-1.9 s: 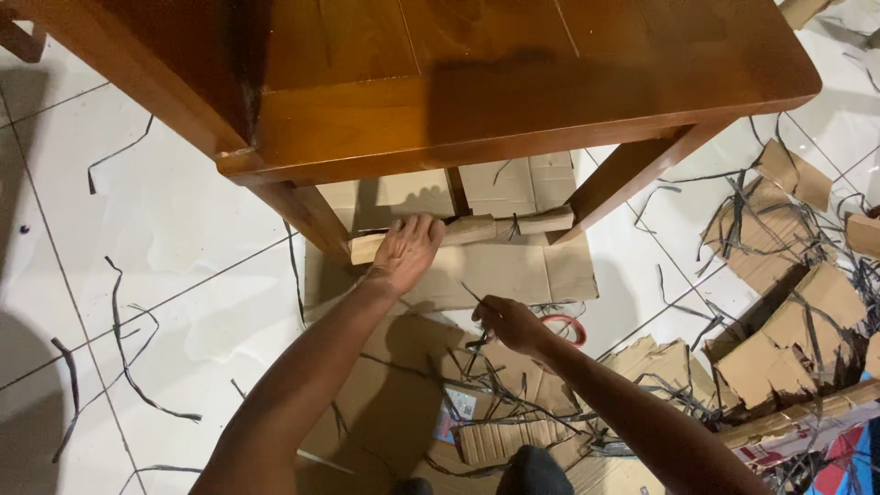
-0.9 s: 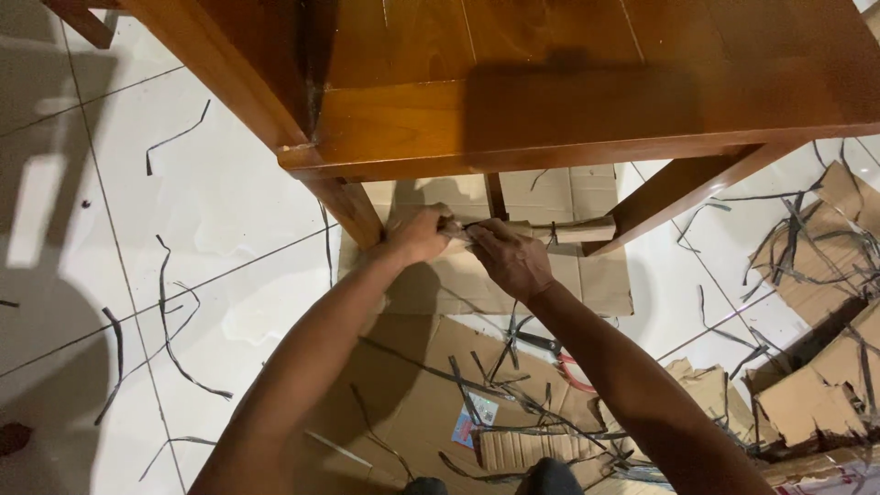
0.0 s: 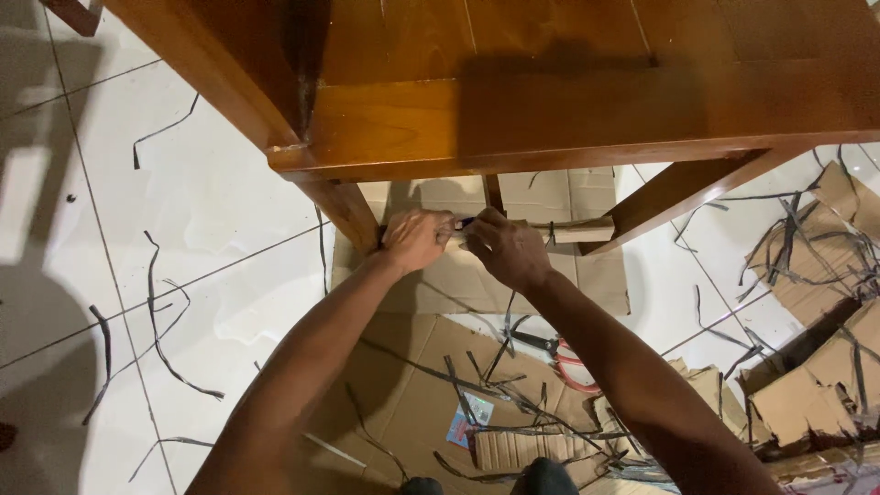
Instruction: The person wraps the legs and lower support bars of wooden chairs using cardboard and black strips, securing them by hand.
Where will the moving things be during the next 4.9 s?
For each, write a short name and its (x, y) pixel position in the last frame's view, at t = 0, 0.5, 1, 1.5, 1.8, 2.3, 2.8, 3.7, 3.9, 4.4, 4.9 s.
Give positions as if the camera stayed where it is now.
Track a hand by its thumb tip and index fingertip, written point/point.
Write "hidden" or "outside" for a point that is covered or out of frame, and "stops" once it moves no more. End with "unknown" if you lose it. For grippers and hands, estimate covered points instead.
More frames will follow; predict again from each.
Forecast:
black plastic tying strip: (462, 227) (465, 239) (465, 239) (511, 281) (480, 254) (460, 254) (459, 247) (469, 247) stops
left hand: (445, 235)/(436, 239) (455, 245)/(455, 240) (456, 244)/(455, 237) (457, 241)/(459, 238) (458, 241)/(459, 234) (453, 243)/(444, 211) (455, 241)/(462, 228) (471, 226)/(466, 225) (479, 248)/(476, 246) (469, 264)/(474, 268) (469, 262)/(476, 267)
right hand: (468, 238)/(471, 241) (471, 240)/(474, 237) (468, 242)/(474, 234) (515, 296)/(510, 301) (480, 265)/(472, 265) (460, 251)/(458, 253) (464, 255)/(462, 244) (480, 254)/(476, 255) (477, 262)/(473, 264) (476, 289)/(471, 287) (480, 249)/(483, 251)

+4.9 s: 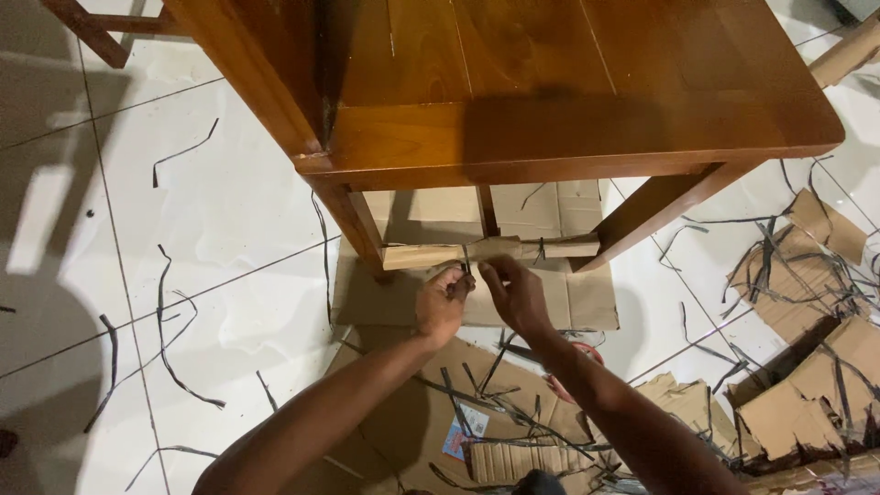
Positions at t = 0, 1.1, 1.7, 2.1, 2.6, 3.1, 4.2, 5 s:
black plastic tying strip: (466, 264) (472, 270) (473, 279) (471, 277) (469, 265) (467, 262) (475, 251) (489, 249)
left hand: (466, 277)/(473, 282) (472, 279)/(474, 280) (470, 277)/(471, 283) (470, 277)/(471, 281) (469, 287)/(474, 288) (472, 283)/(472, 290) (470, 255)/(474, 245) (476, 253)/(483, 244)
right hand: (477, 264)/(479, 266) (489, 308)/(486, 308) (488, 330)/(488, 329) (489, 302)/(486, 297) (469, 264)/(471, 265) (475, 272)/(465, 267) (478, 252)/(479, 256) (487, 256)/(487, 264)

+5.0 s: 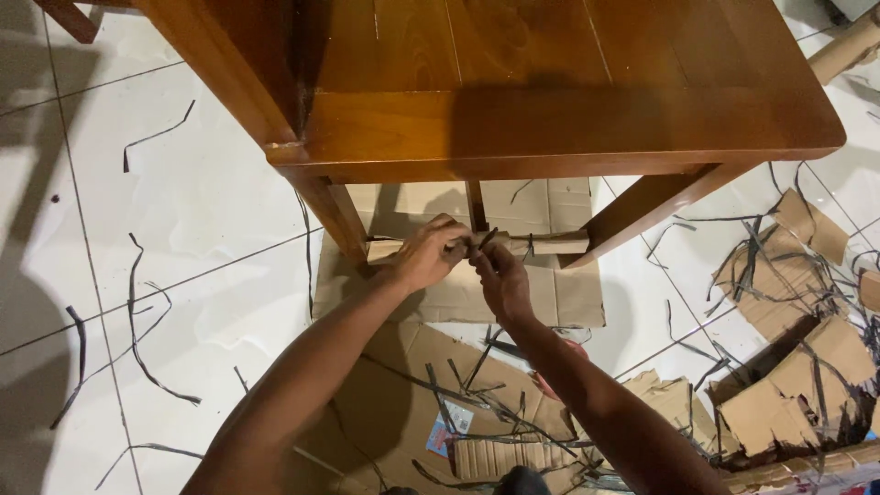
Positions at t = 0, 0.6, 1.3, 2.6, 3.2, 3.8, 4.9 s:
black plastic tying strip: (476, 245) (469, 244) (471, 254) (465, 247) (468, 251) (460, 244) (455, 246)
left hand: (463, 248)/(470, 239) (464, 247)/(468, 242) (461, 264)/(463, 248) (466, 222)/(461, 226) (467, 221)/(462, 223) (455, 229)/(454, 236) (456, 247)/(459, 239)

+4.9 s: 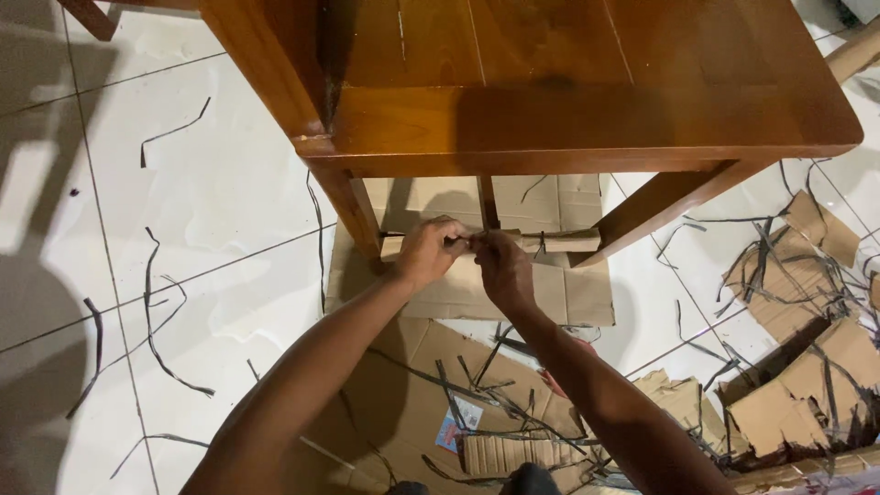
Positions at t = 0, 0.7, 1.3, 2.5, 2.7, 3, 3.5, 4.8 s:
black plastic tying strip: (466, 242) (469, 233) (468, 238) (482, 238) (484, 238) (485, 238) (480, 243) (443, 282)
left hand: (467, 243)/(470, 236) (470, 244)/(469, 237) (461, 240)/(465, 237) (465, 236)/(461, 238) (466, 237)/(461, 237) (465, 236)/(463, 234) (463, 238)/(462, 235) (443, 261)/(447, 226)
right hand: (481, 243)/(476, 242) (479, 243)/(478, 236) (476, 249)/(475, 244) (485, 285)/(484, 286) (489, 291)/(487, 290) (491, 294)/(480, 288) (485, 308)/(477, 302) (499, 374)/(493, 360)

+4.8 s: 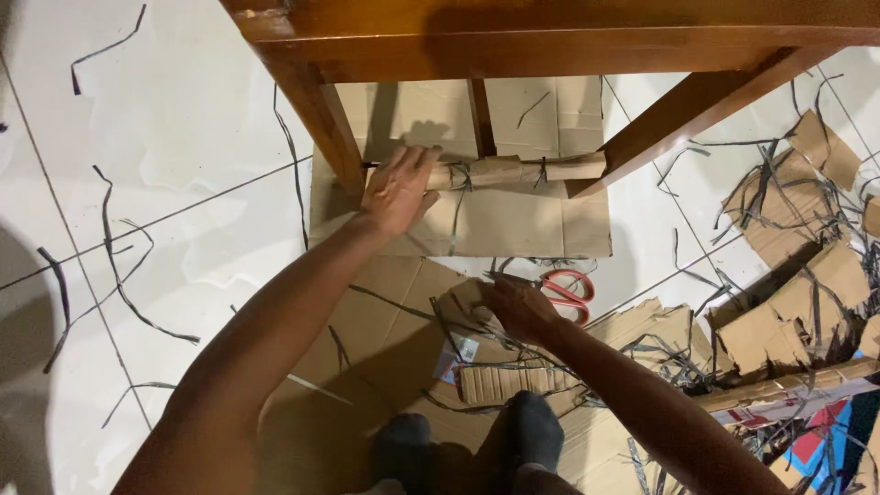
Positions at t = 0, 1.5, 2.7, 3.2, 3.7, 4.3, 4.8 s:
black plastic tying strip: hidden (469, 228) (413, 178) (406, 180) (408, 177) (410, 188) (418, 178)
left hand: (434, 194)/(438, 154) (414, 222)/(419, 200) (420, 222)/(409, 209) (402, 168)/(406, 196) (403, 161)/(398, 174) (407, 185)/(405, 188) (394, 178)/(404, 161)
right hand: (495, 309)/(487, 297) (474, 223)/(475, 237) (423, 188)/(428, 176) (418, 183)/(431, 183) (422, 182)/(432, 181) (420, 181)/(431, 185) (428, 194)/(433, 188)

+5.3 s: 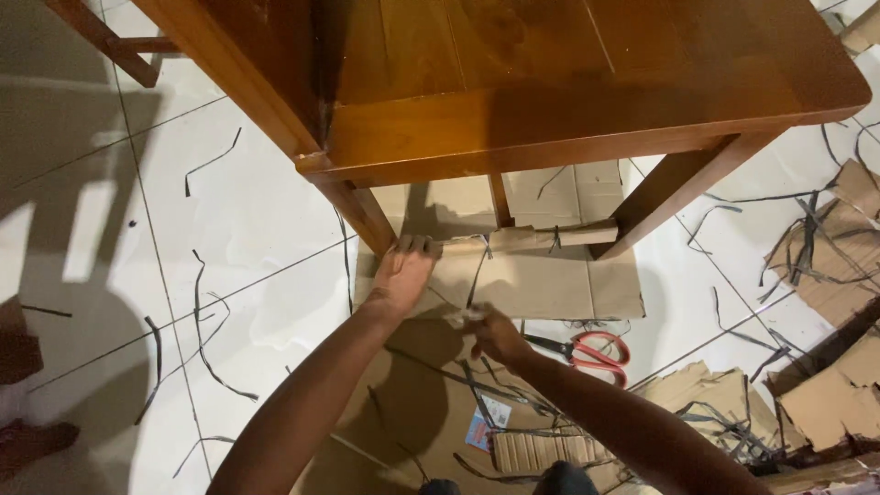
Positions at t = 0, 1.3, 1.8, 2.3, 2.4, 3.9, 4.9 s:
black plastic tying strip: (444, 298) (442, 283) (444, 298) (440, 295) (445, 302) (444, 278) (452, 281)
left hand: (415, 245)/(428, 246) (433, 257)/(427, 257) (395, 253)/(396, 251) (396, 246)/(419, 236) (403, 242)/(418, 232) (428, 253)/(437, 245) (444, 237)/(439, 226)
right hand: (467, 320)/(464, 307) (443, 302)/(434, 291) (457, 331)/(449, 315) (450, 321)/(450, 311) (451, 319)/(453, 309) (446, 271)/(446, 287) (444, 265)/(452, 264)

